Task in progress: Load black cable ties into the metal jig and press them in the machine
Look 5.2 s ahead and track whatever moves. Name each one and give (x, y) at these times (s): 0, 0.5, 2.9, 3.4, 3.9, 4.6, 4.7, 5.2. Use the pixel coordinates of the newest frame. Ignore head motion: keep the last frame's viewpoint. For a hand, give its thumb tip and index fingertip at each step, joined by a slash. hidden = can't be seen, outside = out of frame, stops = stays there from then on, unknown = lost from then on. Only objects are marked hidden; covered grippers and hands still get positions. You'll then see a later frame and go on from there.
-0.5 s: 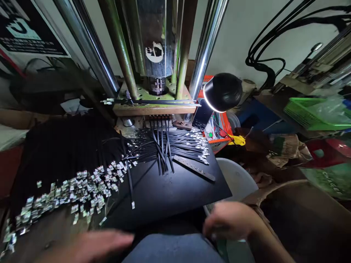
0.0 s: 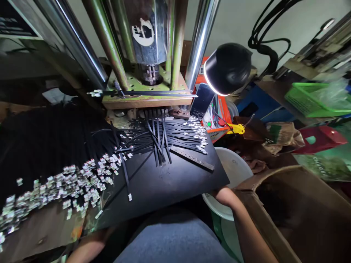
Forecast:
slotted metal jig bar: (192, 159) (192, 159) (192, 159) (171, 185) (167, 185) (176, 183) stops
small bunch of black cable ties: hidden hidden hidden (191, 223) (176, 236) (170, 219) (171, 218) (177, 215)

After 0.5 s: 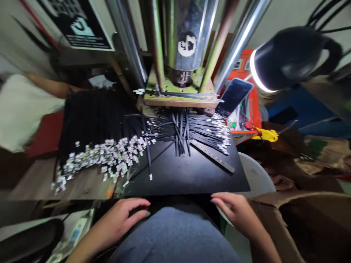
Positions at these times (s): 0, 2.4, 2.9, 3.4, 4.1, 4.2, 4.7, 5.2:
slotted metal jig bar: (213, 156) (213, 156) (186, 174) (182, 173) (192, 173) stops
small bunch of black cable ties: hidden hidden (212, 209) (196, 215) (190, 200) (191, 199) (196, 199) (195, 198)

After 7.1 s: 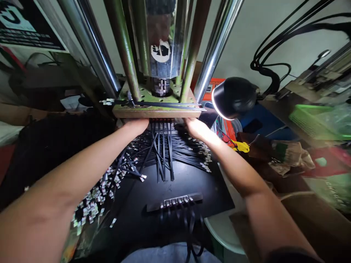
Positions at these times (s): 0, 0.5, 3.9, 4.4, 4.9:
slotted metal jig bar: (163, 122) (166, 126) (185, 177) stops
small bunch of black cable ties: (163, 152) (163, 159) hidden hidden hidden
right hand: (188, 126)/(186, 121) (185, 132)/(182, 124) (191, 191)/(182, 200) unknown

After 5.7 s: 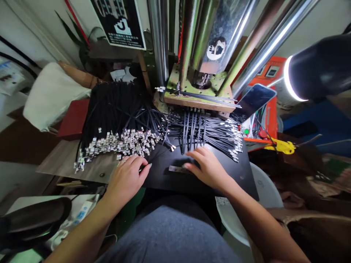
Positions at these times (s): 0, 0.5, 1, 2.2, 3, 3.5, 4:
slotted metal jig bar: (185, 169) (193, 171) (192, 170) (196, 173) (184, 177) stops
small bunch of black cable ties: hidden (142, 173) (227, 198) (194, 191) (182, 196) stops
right hand: (184, 164)/(186, 158) (232, 161)/(228, 163) (219, 184)/(214, 178) (208, 180)/(203, 180) (162, 140)/(162, 137) (209, 155)/(203, 155) (215, 181)/(210, 183)

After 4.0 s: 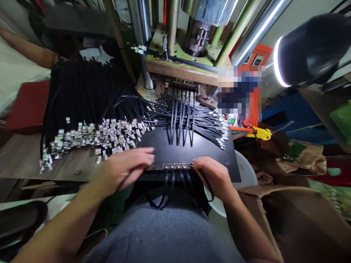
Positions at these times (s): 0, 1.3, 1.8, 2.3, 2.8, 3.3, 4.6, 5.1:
slotted metal jig bar: (184, 86) hidden (184, 88) (191, 116) (207, 138) (207, 147) stops
large bundle of black cable ties: (193, 120) (193, 120) (193, 120) (193, 120) (193, 120) (189, 116) (230, 134) (301, 180)
small bunch of black cable ties: (182, 118) hidden (175, 119) (172, 118) (187, 148) hidden hidden hidden
small bunch of black cable ties: (173, 187) (168, 179) stops
right hand: (203, 169)/(197, 171) (221, 113)/(224, 116) (201, 70)/(203, 70) (218, 131)/(213, 125) (220, 149)/(208, 136) (195, 131)/(197, 105) (236, 151)/(237, 142) (299, 203)/(314, 201)

